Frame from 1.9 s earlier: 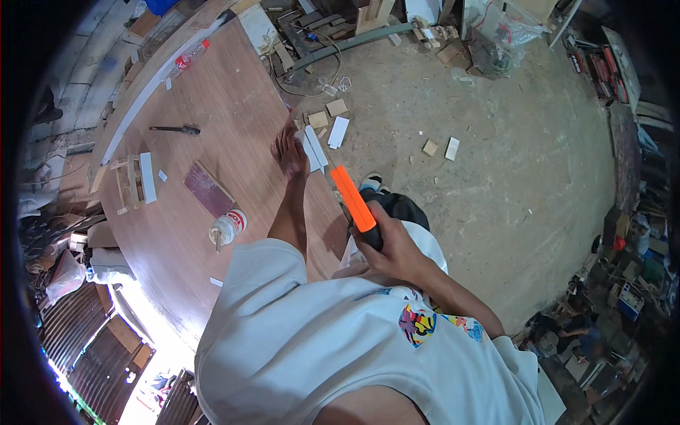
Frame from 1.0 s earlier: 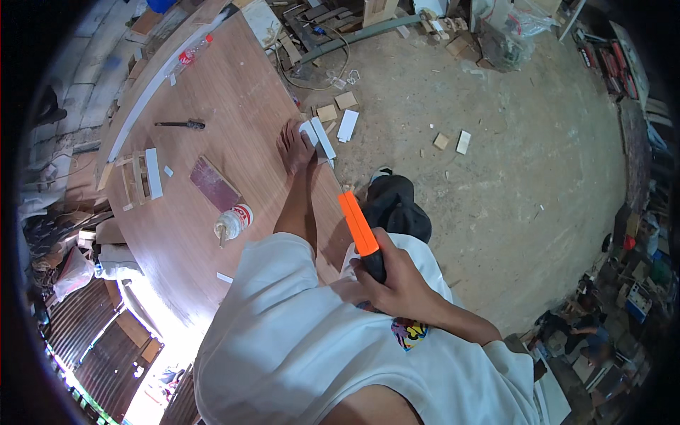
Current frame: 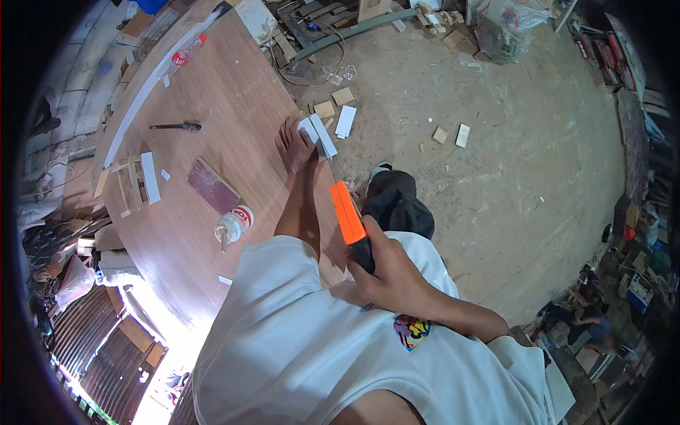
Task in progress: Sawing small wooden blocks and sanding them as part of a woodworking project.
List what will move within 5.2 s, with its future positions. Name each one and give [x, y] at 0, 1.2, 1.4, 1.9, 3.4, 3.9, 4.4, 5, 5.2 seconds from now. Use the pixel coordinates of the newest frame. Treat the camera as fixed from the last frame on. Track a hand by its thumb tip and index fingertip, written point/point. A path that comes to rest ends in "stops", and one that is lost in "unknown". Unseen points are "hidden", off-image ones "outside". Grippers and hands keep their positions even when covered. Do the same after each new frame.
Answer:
hand saw with orange and black handle: [341, 197] [332, 176] [336, 184] [332, 169] [342, 196] [337, 179] [330, 168] [375, 184] [432, 167]
right hand: [353, 257]/[354, 228] [344, 224]/[340, 196] [347, 236]/[344, 207] [344, 213]/[338, 193] [353, 246]/[352, 220] [346, 230]/[342, 204] [339, 206]/[339, 193] [386, 230]/[386, 209] [437, 206]/[440, 205]

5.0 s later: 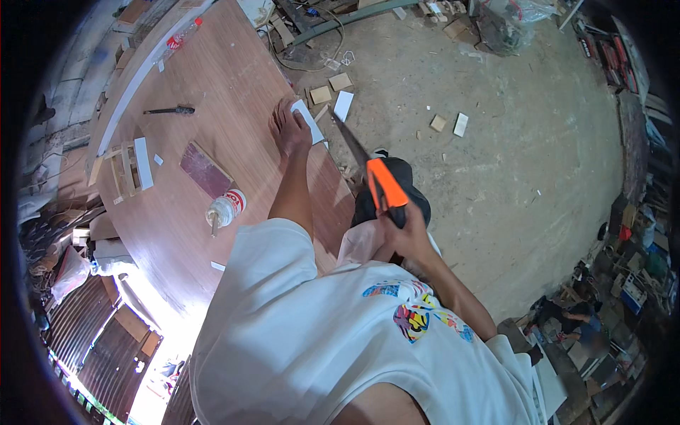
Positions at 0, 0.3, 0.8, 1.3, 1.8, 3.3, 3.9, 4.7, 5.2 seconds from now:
hand saw with orange and black handle: [370, 167] [431, 152] [475, 228] [470, 162] [405, 53] [263, 129] [256, 139] [253, 132] [253, 132]
small white-faced wooden block: [307, 122] [308, 122] [304, 123] [297, 110] [337, 170] [329, 317] [344, 313] [391, 313] [414, 305]
left hand: [298, 112]/[292, 100] [298, 112]/[292, 99] [313, 119]/[291, 103] [286, 105]/[289, 100] [328, 170]/[335, 160] [326, 317]/[327, 307] [348, 321]/[340, 308] [392, 317]/[387, 311] [413, 309]/[410, 305]
right hand: [380, 215]/[381, 193] [434, 193]/[436, 191] [466, 225]/[464, 233] [468, 175]/[471, 172] [438, 108]/[440, 101] [306, 143]/[289, 134] [296, 155]/[283, 143] [207, 166]/[213, 147] [208, 163]/[193, 145]

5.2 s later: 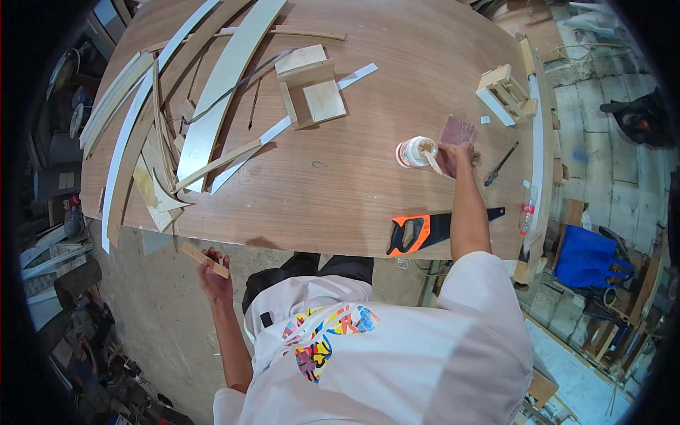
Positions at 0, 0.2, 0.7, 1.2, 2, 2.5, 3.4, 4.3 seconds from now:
small white-faced wooden block: [206, 260] [216, 247] [282, 213] [357, 226] [296, 205] [242, 163] [309, 200] [277, 232]
sanding block with maroon sandpaper: [455, 143] [449, 157] [447, 218] [391, 232] [319, 250] [331, 240] [375, 318] [382, 241]
left hand: [203, 260]/[205, 253] [203, 246]/[214, 239] [268, 187]/[295, 202] [367, 207]/[369, 224] [285, 187]/[312, 190] [229, 173]/[226, 156] [291, 217]/[296, 211] [264, 227]/[285, 220]
right hand: [442, 145]/[462, 147] [447, 159]/[464, 157] [453, 213]/[451, 208] [399, 223]/[410, 211] [319, 243]/[326, 200] [323, 213]/[355, 127] [429, 229]/[337, 182] [383, 184]/[355, 203]

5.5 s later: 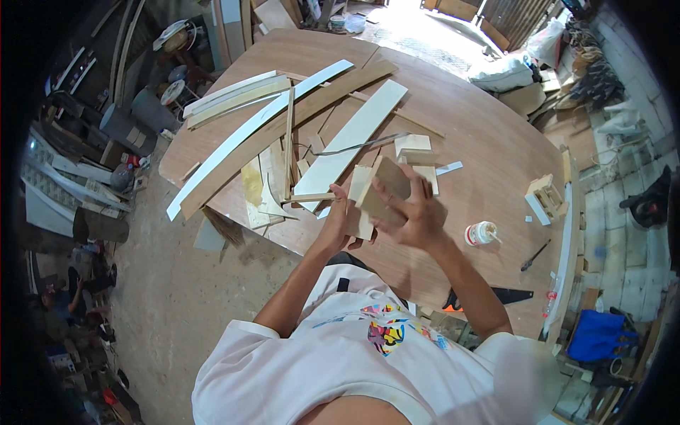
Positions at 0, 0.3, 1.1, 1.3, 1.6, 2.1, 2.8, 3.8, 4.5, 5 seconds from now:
small white-faced wooden block: [361, 202] [353, 194] [355, 187] [347, 182] [353, 193] [340, 194] [336, 155] [390, 181] [387, 192] [376, 183]
sanding block with maroon sandpaper: [385, 194] [442, 212] [390, 166] [401, 159] [414, 153] [435, 178] [453, 212] [410, 176] [428, 186] [419, 192]
left hand: [334, 185]/[375, 202] [336, 174]/[362, 189] [342, 167]/[363, 196] [334, 164]/[351, 191] [341, 171]/[354, 194] [325, 169]/[351, 195] [300, 138]/[351, 140] [383, 190]/[387, 180] [384, 217]/[378, 181] [374, 215]/[370, 178]
right hand: [384, 201]/[387, 167] [455, 182]/[430, 185] [379, 195]/[394, 154] [382, 191]/[399, 145] [398, 178]/[417, 138] [428, 174]/[439, 152] [470, 202]/[451, 196] [400, 199]/[424, 158] [421, 205]/[436, 163] [416, 217]/[428, 170]

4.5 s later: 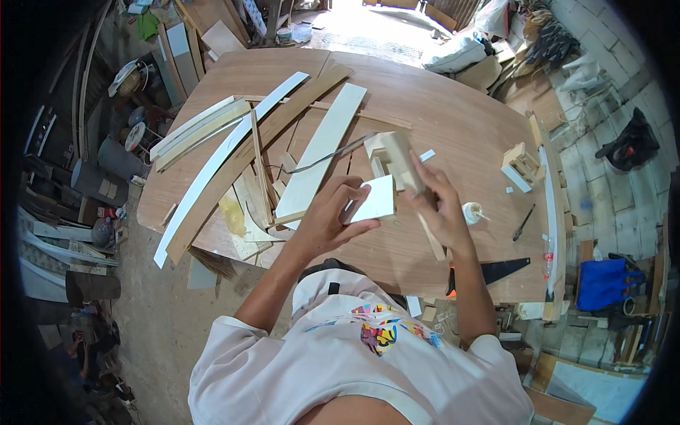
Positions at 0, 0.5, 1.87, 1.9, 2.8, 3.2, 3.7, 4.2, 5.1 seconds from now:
small white-faced wooden block: [372, 200] [360, 193] [361, 198] [363, 201] [351, 206] [355, 208] [352, 224] [359, 213] [356, 200]
sanding block with maroon sandpaper: [411, 186] [405, 194] [389, 186] [397, 187] [387, 191] [375, 189] [413, 211] [393, 191] [384, 187]
left hand: [374, 225]/[361, 191] [364, 225]/[353, 190] [356, 210]/[353, 197] [357, 214]/[354, 200] [346, 195]/[349, 210] [344, 204]/[349, 215] [331, 200]/[358, 204] [347, 199]/[351, 214] [363, 212]/[348, 198]
right hand: [409, 206]/[414, 161] [407, 219]/[410, 171] [386, 223]/[400, 173] [386, 220]/[401, 171] [389, 214]/[399, 166] [380, 214]/[389, 167] [409, 213]/[417, 183] [387, 223]/[398, 178] [379, 204]/[389, 163]

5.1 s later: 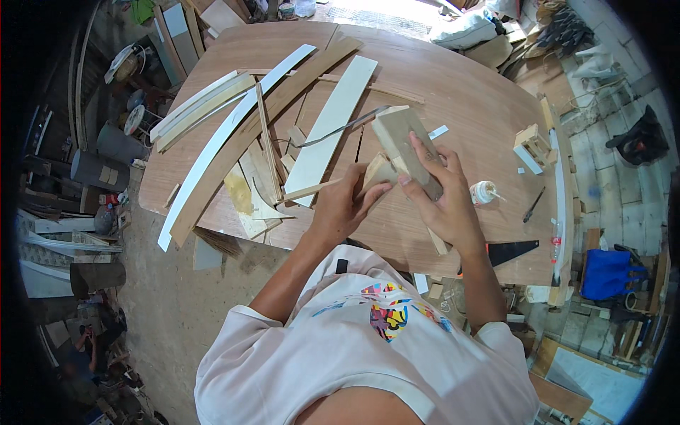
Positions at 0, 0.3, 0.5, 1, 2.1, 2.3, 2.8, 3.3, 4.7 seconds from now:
small white-faced wooden block: [377, 175] [378, 177] [384, 176] [387, 183] [360, 201] [361, 199] [391, 200] [396, 196] [399, 177]
sanding block with maroon sandpaper: [410, 163] [404, 167] [446, 155] [426, 175] [428, 220] [423, 221] [408, 212] [424, 204] [441, 175]
left hand: [385, 188]/[368, 173] [385, 191]/[371, 174] [385, 192]/[372, 172] [388, 198]/[375, 181] [338, 185]/[353, 182] [339, 186]/[351, 184] [369, 185]/[370, 188] [395, 197]/[386, 171] [390, 191]/[399, 167]
right hand: [405, 180]/[415, 137] [405, 182]/[416, 142] [432, 168]/[450, 128] [417, 194]/[433, 150] [431, 208]/[423, 195] [445, 209]/[413, 198] [398, 219]/[394, 197] [411, 209]/[415, 182] [423, 198]/[448, 152]

